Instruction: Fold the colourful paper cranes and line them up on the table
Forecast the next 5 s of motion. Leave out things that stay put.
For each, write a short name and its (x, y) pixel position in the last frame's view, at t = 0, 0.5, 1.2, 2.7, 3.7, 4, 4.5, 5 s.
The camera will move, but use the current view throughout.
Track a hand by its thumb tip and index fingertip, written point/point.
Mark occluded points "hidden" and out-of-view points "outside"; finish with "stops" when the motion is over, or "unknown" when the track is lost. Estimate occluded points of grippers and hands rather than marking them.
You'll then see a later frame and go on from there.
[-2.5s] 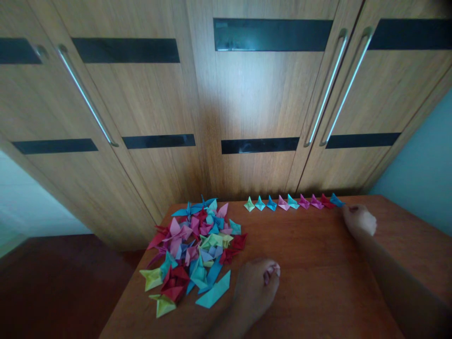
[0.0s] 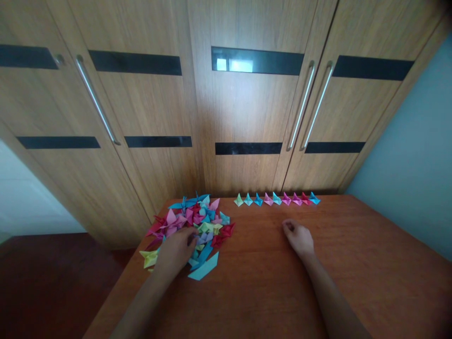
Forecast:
lavender origami boat: (201, 238) (202, 231) (251, 235) (317, 206) stops
left hand: (195, 239)/(199, 235) (194, 232)/(197, 227) (241, 235)/(247, 232) (249, 254)/(257, 246) (249, 254)/(258, 248) (250, 255)/(258, 250) (211, 228)/(215, 223) (201, 237)/(203, 230)
right hand: (286, 226)/(283, 225) (285, 225)/(283, 225) (266, 239)/(260, 233) (318, 211)/(323, 213) (320, 209)/(332, 209) (313, 217)/(313, 218) (285, 224)/(283, 226) (285, 224)/(283, 227)

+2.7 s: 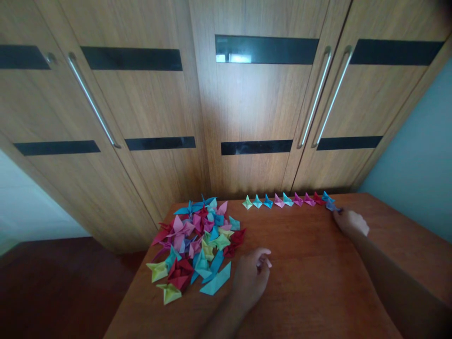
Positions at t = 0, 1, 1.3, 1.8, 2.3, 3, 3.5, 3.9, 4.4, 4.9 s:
pale green origami boat: (221, 241) (221, 241) (221, 241) (221, 242) (222, 242) (233, 234) (272, 255) (272, 258) (316, 215) (325, 210)
left hand: (265, 263)/(273, 254) (265, 263)/(273, 256) (267, 265)/(275, 258) (222, 237)/(226, 230) (211, 245)/(213, 237) (221, 234)/(223, 232) (259, 251)/(259, 250) (263, 257)/(263, 256) (270, 272)/(278, 272) (268, 270)/(275, 272)
right hand: (333, 211)/(338, 213) (335, 210)/(348, 209) (329, 219)/(329, 219) (300, 228)/(297, 229) (300, 228)/(297, 230) (299, 228)/(297, 230) (280, 258)/(275, 249) (276, 258)/(276, 256) (319, 220)/(318, 222) (327, 214)/(331, 214)

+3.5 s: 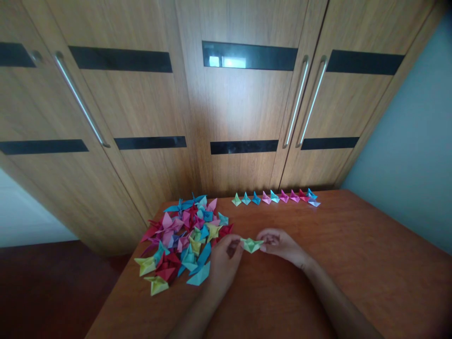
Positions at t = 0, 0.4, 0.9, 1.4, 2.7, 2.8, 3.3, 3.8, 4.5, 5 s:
pale green origami boat: (251, 245) (252, 248) (296, 210) (308, 206) (305, 201) stops
blue origami boat: (205, 231) (205, 231) (205, 231) (205, 231) (205, 231) (205, 231) (205, 231) (206, 231) (208, 231) (211, 224)
left hand: (243, 244)/(244, 243) (247, 249)/(247, 248) (253, 263)/(260, 263) (252, 261)/(258, 263) (252, 260)/(258, 263) (251, 260)/(258, 262) (251, 262)/(258, 262) (209, 232)/(211, 226) (204, 237)/(203, 235) (202, 233)/(207, 228)
right hand: (261, 249)/(258, 242) (258, 249)/(259, 248) (300, 214)/(300, 216) (310, 210)/(314, 210) (307, 207)/(311, 208) (308, 208)/(312, 210) (278, 222)/(279, 225) stops

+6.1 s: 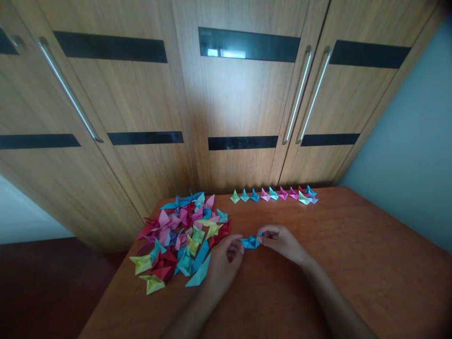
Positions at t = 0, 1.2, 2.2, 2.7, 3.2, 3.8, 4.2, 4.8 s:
blue origami boat: (251, 242) (293, 201) stops
light turquoise origami boat: (184, 264) (184, 264) (184, 264) (184, 264) (184, 264) (185, 257) (190, 251) (255, 228)
left hand: (241, 251)/(244, 240) (247, 261)/(254, 263) (248, 263)/(255, 264) (239, 262)/(248, 260) (190, 279)/(193, 270) (185, 276)/(191, 276) (185, 263)/(189, 259) (244, 235)/(249, 236)
right hand: (260, 238)/(259, 239) (296, 206)/(299, 207) (282, 217)/(284, 221) (274, 223)/(276, 228) (274, 224)/(276, 228) (274, 223)/(276, 227) (272, 222)/(272, 225) (263, 227)/(257, 221)

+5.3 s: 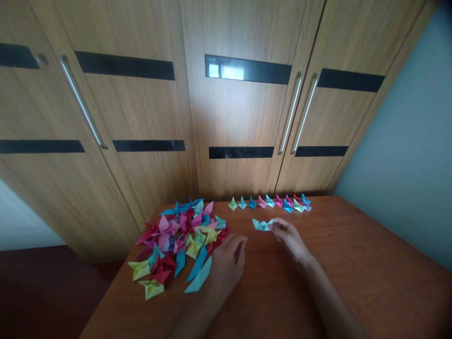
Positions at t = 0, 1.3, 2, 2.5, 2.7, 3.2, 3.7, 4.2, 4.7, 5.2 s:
light turquoise origami boat: (263, 225) (278, 208) stops
red origami boat: (163, 267) (163, 267) (163, 267) (163, 267) (171, 267) (172, 265) (200, 255) (253, 239) (261, 235) (265, 227)
left hand: (243, 246)/(250, 244) (254, 271)/(265, 268) (233, 262)/(242, 258) (164, 278)/(160, 261) (173, 275)/(171, 263) (165, 274)/(167, 264) (192, 257)/(194, 254) (246, 242)/(249, 241) (257, 238)/(259, 234) (265, 232)/(269, 232)
right hand: (270, 226)/(270, 229) (280, 214)/(284, 216) (262, 235)/(264, 239) (262, 235)/(264, 240) (262, 235)/(264, 240) (262, 235)/(264, 239) (263, 235)/(264, 239) (262, 228)/(257, 235) (266, 226)/(263, 233) (280, 221)/(278, 226)

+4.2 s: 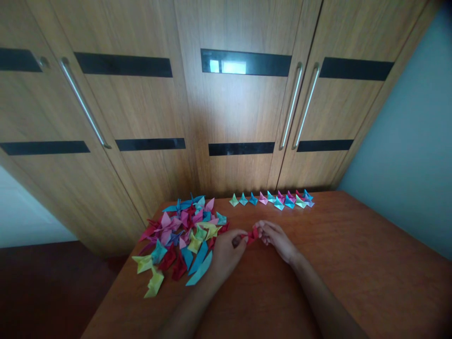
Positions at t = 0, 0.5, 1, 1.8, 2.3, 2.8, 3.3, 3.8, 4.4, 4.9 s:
red origami boat: (252, 235) (260, 231) (265, 224) hidden hidden (271, 206) stops
red origami boat: (179, 268) (179, 268) (179, 268) (179, 268) (179, 268) (179, 268) (179, 268) (178, 263) (246, 243) (256, 239)
left hand: (245, 238)/(249, 237) (256, 234)/(258, 230) (264, 228)/(269, 228) (275, 207)/(277, 208) (274, 208)/(276, 205) (267, 263)/(273, 256) (180, 270)/(180, 262) (172, 274)/(176, 266) (238, 245)/(245, 242) (253, 243)/(254, 239)
right hand: (262, 224)/(257, 231) (265, 222)/(263, 230) (281, 218)/(279, 222) (280, 221)/(280, 225) (280, 221)/(280, 225) (273, 225)/(272, 228) (269, 230)/(267, 232) (267, 231)/(265, 232) (254, 243)/(250, 239) (262, 228)/(259, 234)

